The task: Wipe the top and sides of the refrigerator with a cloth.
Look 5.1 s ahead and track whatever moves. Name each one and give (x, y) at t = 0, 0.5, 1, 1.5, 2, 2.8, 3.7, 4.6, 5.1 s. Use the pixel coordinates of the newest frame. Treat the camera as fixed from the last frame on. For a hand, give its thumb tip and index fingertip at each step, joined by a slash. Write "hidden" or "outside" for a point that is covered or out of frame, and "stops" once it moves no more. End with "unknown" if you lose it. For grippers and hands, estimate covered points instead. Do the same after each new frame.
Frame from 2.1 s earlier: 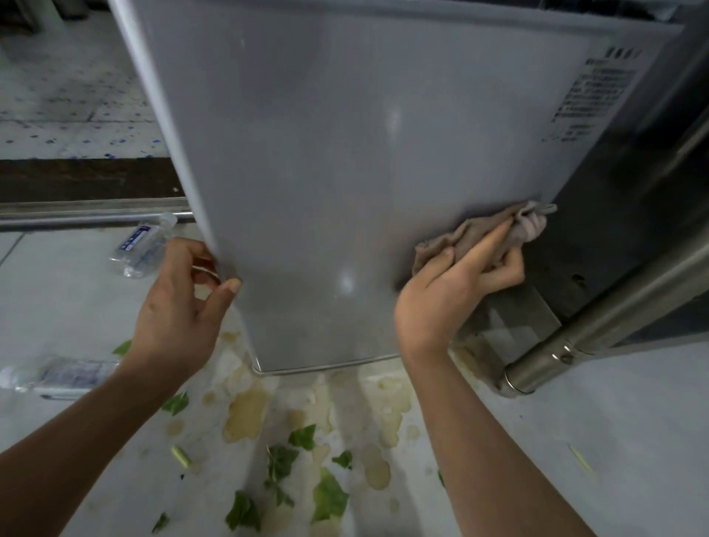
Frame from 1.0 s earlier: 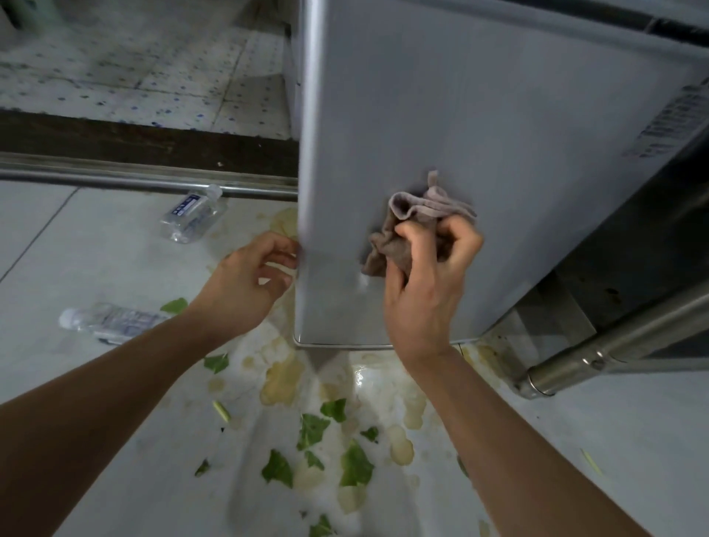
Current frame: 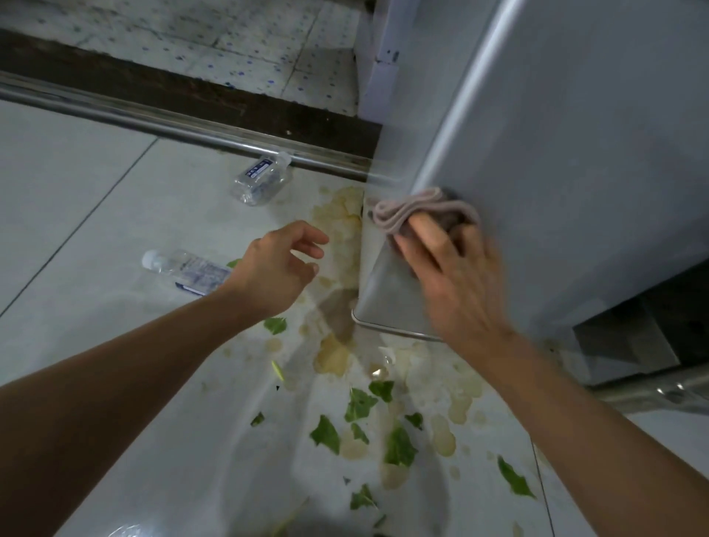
pinkish-brown cloth: (421, 215) (375, 293) (440, 246) (494, 263) (481, 306) (593, 280) (513, 346) (518, 339) (498, 330)
left hand: (312, 262)/(328, 239) (318, 284)/(329, 266) (352, 271)/(364, 249) (399, 265)/(380, 249) (396, 263)/(381, 249) (390, 263)/(375, 251) (391, 270)/(374, 251) (385, 278)/(372, 259) (377, 280)/(368, 272)
right hand: (431, 248)/(401, 218) (369, 327)/(350, 295) (437, 263)/(429, 255) (489, 283)/(484, 269) (493, 328)/(472, 310) (569, 289)/(584, 281) (521, 343)/(562, 328) (516, 338)/(555, 337) (504, 333)/(554, 327)

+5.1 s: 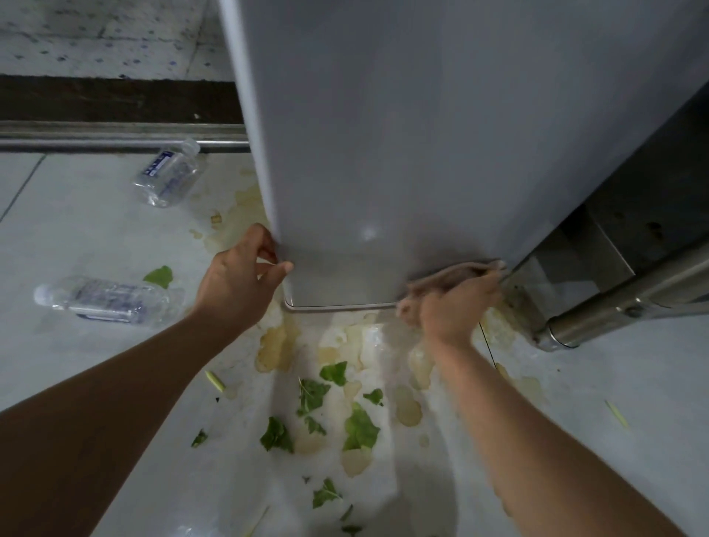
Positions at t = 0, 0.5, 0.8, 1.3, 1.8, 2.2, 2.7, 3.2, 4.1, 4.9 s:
pinkish-brown cloth: (443, 282) (361, 284) (432, 285) (294, 295) (271, 303) (299, 317) (313, 301) (419, 311) (483, 306) (382, 336)
left hand: (288, 260)/(273, 255) (276, 266)/(275, 254) (257, 272)/(281, 253) (211, 273)/(241, 246) (208, 284)/(227, 260) (236, 294)/(252, 269) (291, 275)/(276, 259) (292, 266)/(279, 248) (290, 267)/(280, 248) (281, 276)/(276, 259)
right hand: (449, 285)/(501, 265) (359, 290)/(387, 281) (429, 290)/(479, 270) (308, 284)/(347, 273) (271, 287)/(328, 292) (298, 306)/(328, 307) (315, 299)/(332, 300) (444, 292)/(450, 294) (501, 286)/(506, 277) (402, 315)/(400, 306)

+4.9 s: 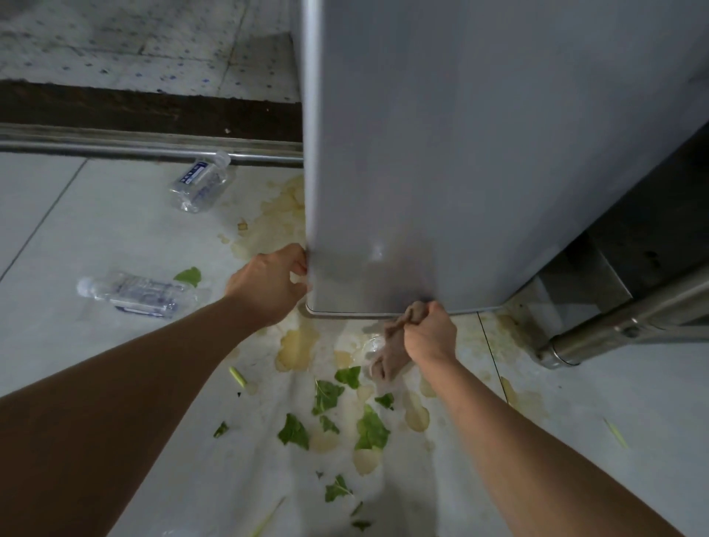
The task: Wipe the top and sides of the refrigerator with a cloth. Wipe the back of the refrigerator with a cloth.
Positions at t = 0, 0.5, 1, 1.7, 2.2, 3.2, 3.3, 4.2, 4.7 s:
pinkish-brown cloth: (395, 343) (404, 322) hidden hidden hidden hidden hidden hidden hidden
left hand: (309, 281)/(306, 266) (239, 310)/(242, 276) unknown
right hand: (415, 324)/(414, 316) (424, 299)/(390, 270) unknown

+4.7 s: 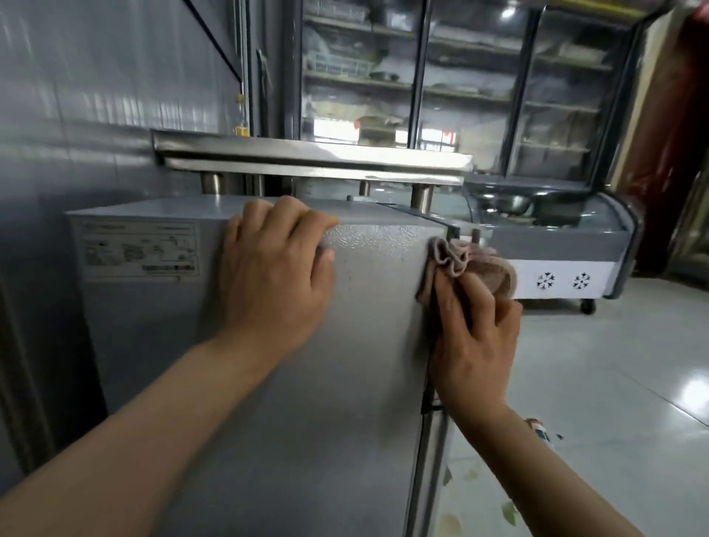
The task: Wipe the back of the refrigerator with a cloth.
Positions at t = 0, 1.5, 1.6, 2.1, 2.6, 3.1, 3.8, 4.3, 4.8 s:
pinkish-brown cloth: (471, 269) (288, 253) (282, 232) (219, 216) (150, 216) (100, 227) (218, 296) (317, 300) (366, 361)
left hand: (324, 249)/(326, 221) (155, 285)/(154, 213) (156, 286)/(154, 214) (72, 273)/(83, 202) (13, 298)/outside (23, 361)/(0, 286) (136, 396)/(106, 335) (147, 391)/(119, 373) (151, 425)/(122, 408)
right hand: (458, 306)/(447, 269) (275, 295)/(257, 241) (261, 277)/(250, 220) (214, 265)/(184, 206) (146, 275)/(107, 208) (84, 285)/(65, 235) (220, 328)/(192, 292) (320, 342)/(293, 309) (376, 400)/(347, 367)

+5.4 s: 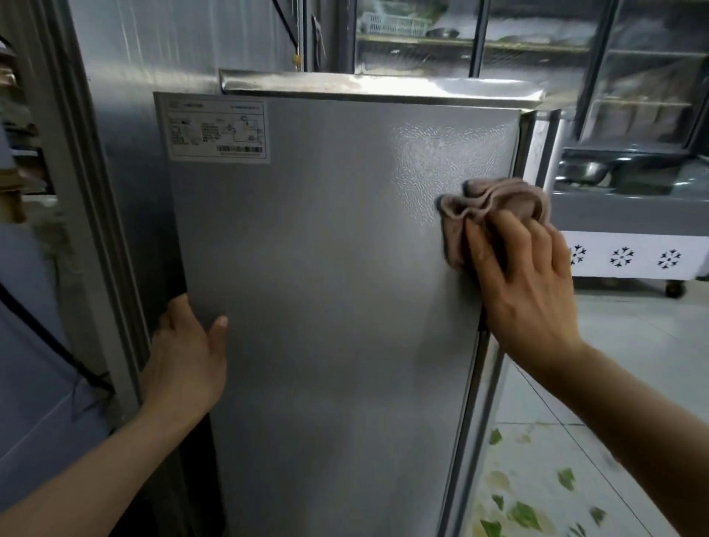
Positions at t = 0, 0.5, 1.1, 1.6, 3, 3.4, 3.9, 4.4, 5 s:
pinkish-brown cloth: (491, 210) (471, 329) (425, 369) (328, 411) (221, 341) (220, 443) (308, 450) (321, 424) (379, 461)
left hand: (220, 313)/(197, 302) (222, 334)/(200, 325) (225, 353)/(207, 350) (220, 358)/(205, 354) (160, 430)/(166, 390) (163, 443)/(166, 401) (224, 432)/(213, 398) (243, 418)/(212, 404) (249, 437)/(216, 407)
right hand: (499, 256)/(487, 212) (480, 372)/(464, 332) (439, 402)/(404, 368) (355, 438)/(320, 419) (233, 373)/(201, 353) (251, 464)/(222, 451) (330, 473)/(295, 458) (317, 446)/(312, 441) (377, 487)/(367, 476)

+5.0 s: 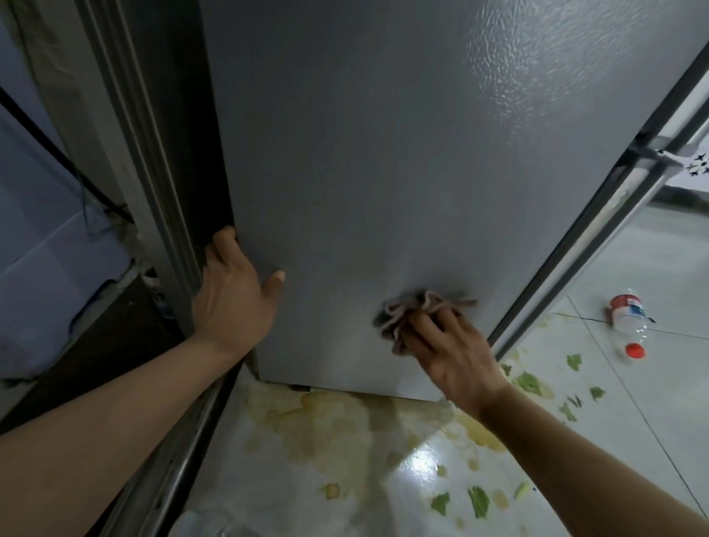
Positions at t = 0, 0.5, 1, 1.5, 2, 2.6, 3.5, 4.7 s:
pinkish-brown cloth: (419, 312) (516, 288) (535, 267) (483, 323) (393, 318) (324, 292) (255, 343) (333, 372)
left hand: (281, 267)/(242, 230) (282, 270)/(239, 234) (274, 303)/(234, 266) (276, 311)/(242, 283) (277, 310)/(245, 285) (240, 324)/(247, 273) (197, 349)/(205, 314) (276, 344)/(251, 329)
right hand: (414, 335)/(404, 324) (506, 311)/(502, 292) (507, 279)/(506, 269) (466, 325)/(461, 327) (394, 339)/(379, 325) (333, 313)/(310, 296) (266, 368)/(253, 352) (357, 392)/(323, 384)

